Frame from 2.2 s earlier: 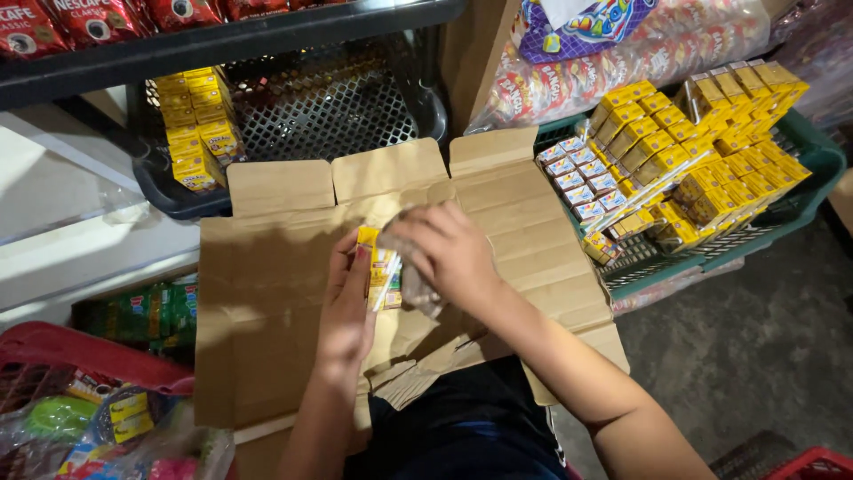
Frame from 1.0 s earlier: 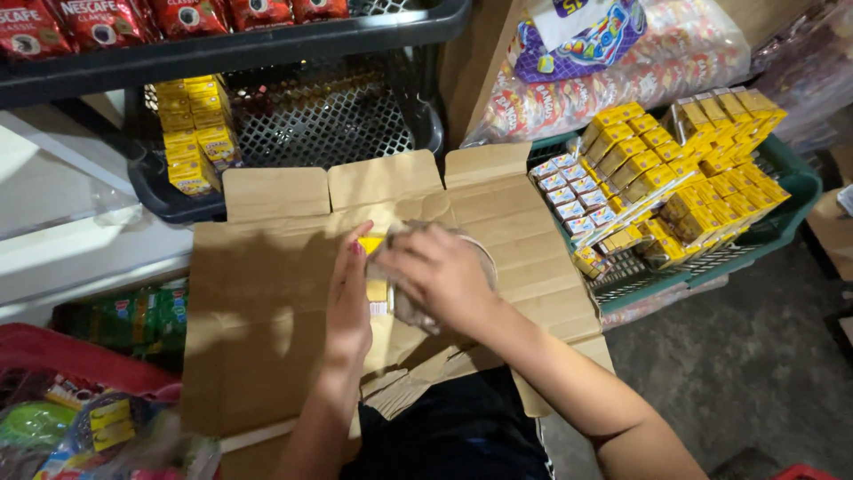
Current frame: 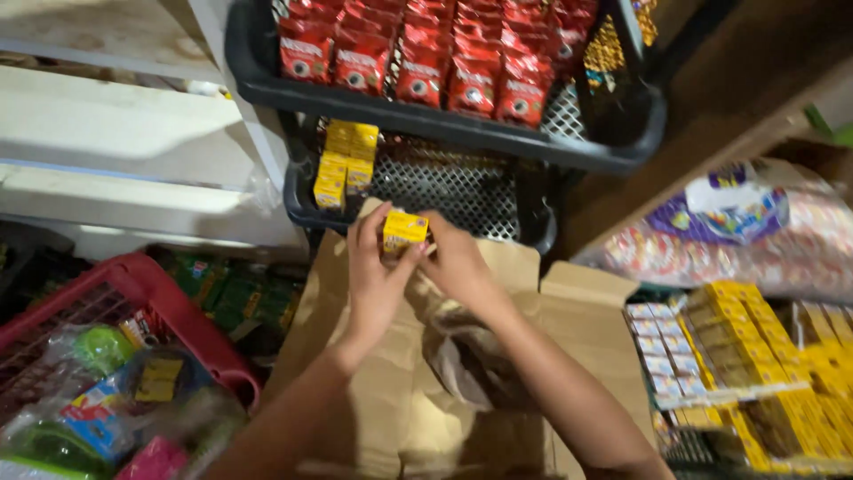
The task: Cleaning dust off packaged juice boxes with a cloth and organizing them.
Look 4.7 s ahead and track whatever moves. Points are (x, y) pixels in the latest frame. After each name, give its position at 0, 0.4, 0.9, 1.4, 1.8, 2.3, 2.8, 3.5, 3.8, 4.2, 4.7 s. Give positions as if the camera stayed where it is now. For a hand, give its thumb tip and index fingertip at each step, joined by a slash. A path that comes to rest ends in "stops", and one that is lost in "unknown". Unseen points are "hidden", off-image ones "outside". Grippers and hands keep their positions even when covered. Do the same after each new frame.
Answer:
yellow juice box: (404, 232) (370, 154) (359, 181) (361, 182) (360, 183) (370, 187) stops
yellow juice box: (663, 427) (663, 427) (663, 427) (663, 427) (663, 427) (663, 427) (663, 427) (639, 414) (670, 424) (716, 366) (441, 301)
left hand: (419, 241)/(389, 204) (352, 165)/(354, 140) (350, 199)/(349, 170) (347, 204)/(355, 177) (351, 198)/(343, 166) (494, 258)/(507, 212) (693, 452)/(711, 415) (672, 465)/(683, 440) (691, 476)/(697, 450) (675, 399)/(665, 357) (436, 276)/(452, 282)
right hand: (418, 256)/(419, 218) (371, 169)/(380, 147) (358, 194)/(364, 174) (356, 197)/(373, 177) (373, 192)/(384, 176) (533, 280)/(544, 258) (693, 428)/(706, 420) (638, 425)/(667, 426) (658, 435)/(684, 431) (717, 399)/(763, 356) (494, 363)/(517, 280)

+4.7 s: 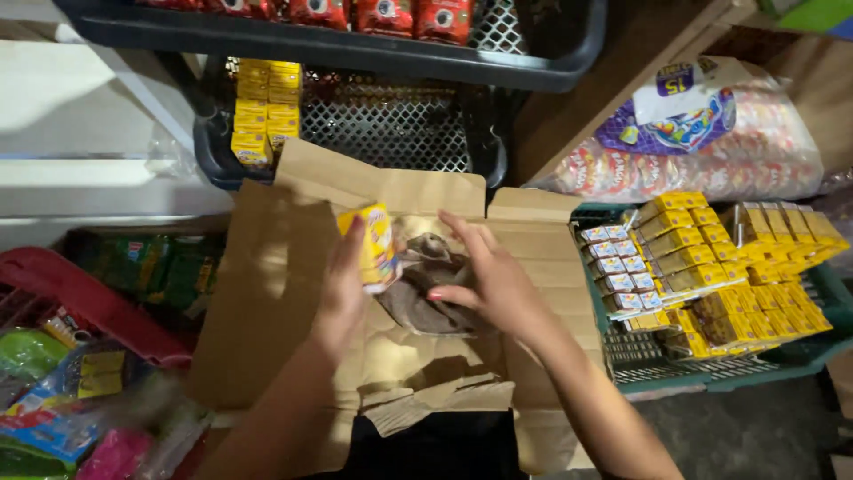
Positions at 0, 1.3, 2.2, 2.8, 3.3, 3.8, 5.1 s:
gray-brown cloth: (426, 287) (450, 274) (482, 265) (434, 318) (467, 288) (456, 295) (468, 279)
yellow juice box: (372, 247) (424, 282) (412, 270) (417, 280) (392, 264) (416, 275) (416, 272)
left hand: (361, 222)/(385, 225) (417, 247)/(424, 258) (393, 248)/(407, 243) (398, 256)/(408, 247) (372, 245)/(398, 234) (411, 263)/(410, 225) (421, 304)/(417, 251)
right hand: (431, 304)/(447, 214) (428, 247)/(446, 233) (423, 315)/(436, 291) (415, 296)/(429, 277) (496, 242)/(504, 231) (430, 296)/(443, 272) (442, 304)/(452, 285)

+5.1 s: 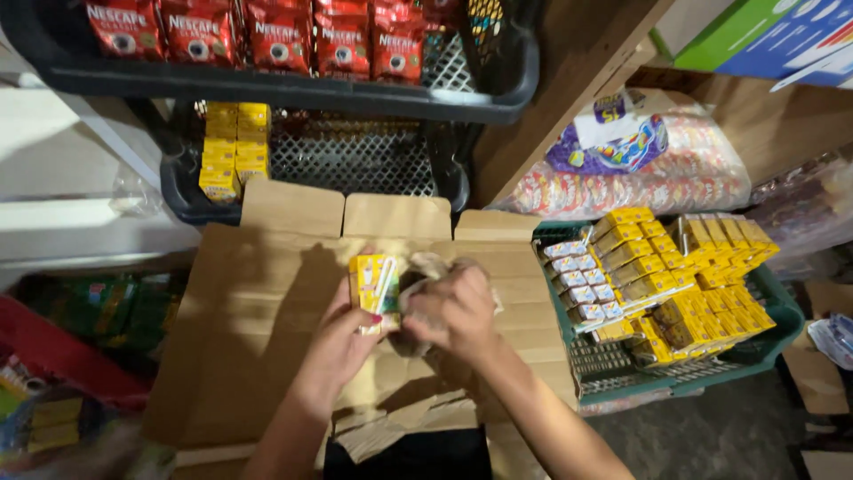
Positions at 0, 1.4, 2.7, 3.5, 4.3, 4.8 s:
gray-brown cloth: (429, 296) (413, 298) (426, 295) (418, 259) stops
yellow juice box: (377, 291) (385, 306) (380, 294) (246, 149) (244, 169) (242, 164)
left hand: (382, 322)/(377, 271) (366, 293)/(374, 274) (403, 318)/(369, 250) (260, 178)/(229, 124) (235, 202)/(239, 158) (240, 209)/(236, 163)
right hand: (401, 319)/(410, 301) (378, 301)/(390, 283) (410, 252)/(421, 239) (264, 173)/(267, 141) (249, 189)/(258, 164) (245, 183)/(259, 166)

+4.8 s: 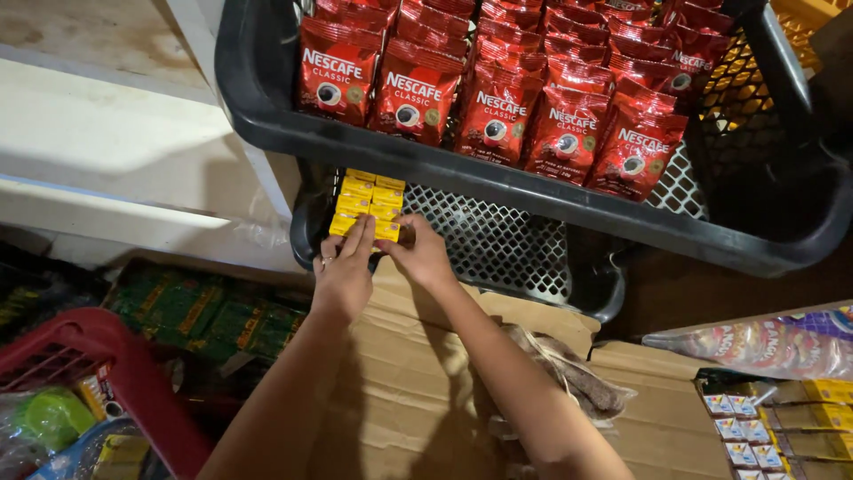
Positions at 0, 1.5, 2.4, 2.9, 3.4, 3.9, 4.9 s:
gray-brown cloth: (560, 387) (560, 387) (560, 387) (560, 387) (560, 387) (642, 456) outside
yellow juice box: (385, 232) hidden hidden hidden (402, 249) stops
yellow juice box: outside outside outside outside (581, 423) (561, 477) (571, 472)
left hand: (362, 271)/(372, 221) outside outside outside (571, 373)/(578, 382) (545, 421)/(565, 390) (553, 440)/(574, 459)
right hand: (376, 246)/(392, 227) outside outside outside (640, 475)/(655, 423) (725, 428)/(718, 415) outside

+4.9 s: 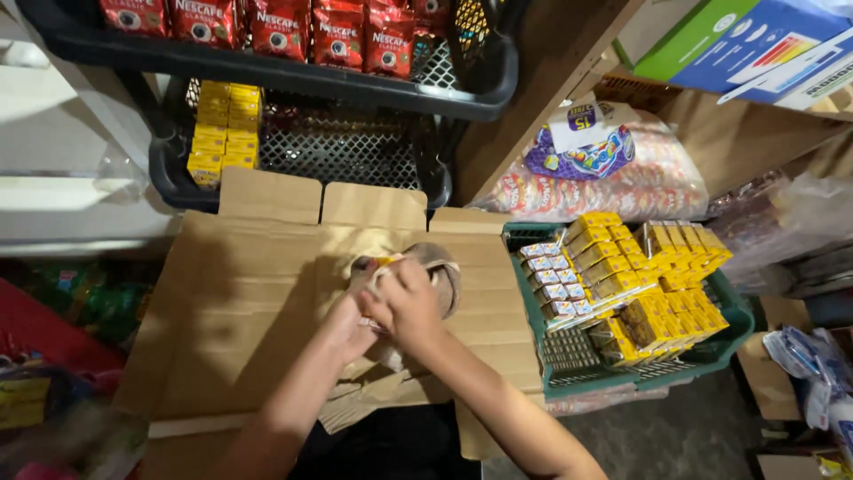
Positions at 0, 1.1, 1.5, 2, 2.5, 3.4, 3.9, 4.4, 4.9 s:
gray-brown cloth: (424, 283) (425, 264) (422, 263) (434, 278) (416, 263) (412, 275) (428, 275) (431, 277) (412, 259)
yellow juice box: (382, 277) (371, 304) (377, 290) (366, 276) (376, 281) (385, 297) (380, 292) (363, 280) (377, 302)
left hand: (372, 265)/(394, 278) (365, 270)/(371, 271) (358, 267)/(375, 259) (332, 256)/(365, 249) (356, 256)/(375, 242) (366, 281)/(376, 260) (357, 278)/(375, 271) (339, 251)/(373, 253) (359, 272)/(366, 262)
right hand: (360, 290)/(379, 281) (364, 299)/(377, 294) (389, 254)/(396, 259) (432, 238)/(430, 257) (371, 301)/(390, 289) (383, 267)/(399, 260) (430, 236)/(430, 243) (431, 256)/(438, 266) (360, 291)/(373, 285)

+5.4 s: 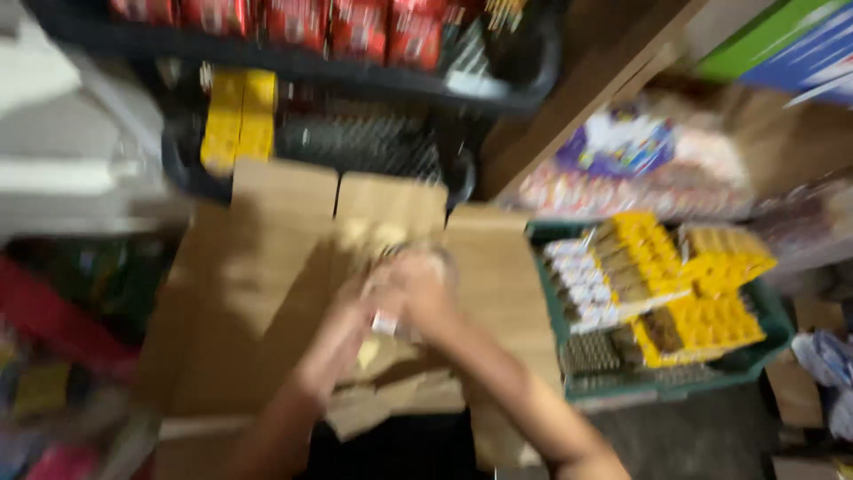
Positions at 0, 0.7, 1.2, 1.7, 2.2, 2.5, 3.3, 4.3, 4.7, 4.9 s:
gray-brown cloth: (416, 273) (426, 281) (407, 266) (414, 270) (415, 298) (404, 279) (423, 314) stops
yellow juice box: (386, 307) (371, 291) (386, 305) (378, 320) (387, 316) (385, 321) (298, 224) (305, 142) (270, 133) (232, 128)
left hand: (376, 273)/(383, 270) (359, 262)/(376, 263) (359, 279)/(383, 277) (359, 280)/(384, 283) (414, 332)/(392, 284) (411, 340)/(389, 295) (306, 235)/(301, 199) (290, 177)/(276, 133) (269, 185)/(239, 139) (243, 170)/(208, 128)
right hand: (368, 288)/(390, 282) (424, 237)/(425, 259) (367, 285)/(386, 283) (349, 317)/(367, 311) (385, 287)/(390, 287) (383, 295)/(389, 294) (328, 261)/(321, 205) (304, 158)/(312, 134) (270, 140)/(281, 123) (236, 135)/(255, 130)

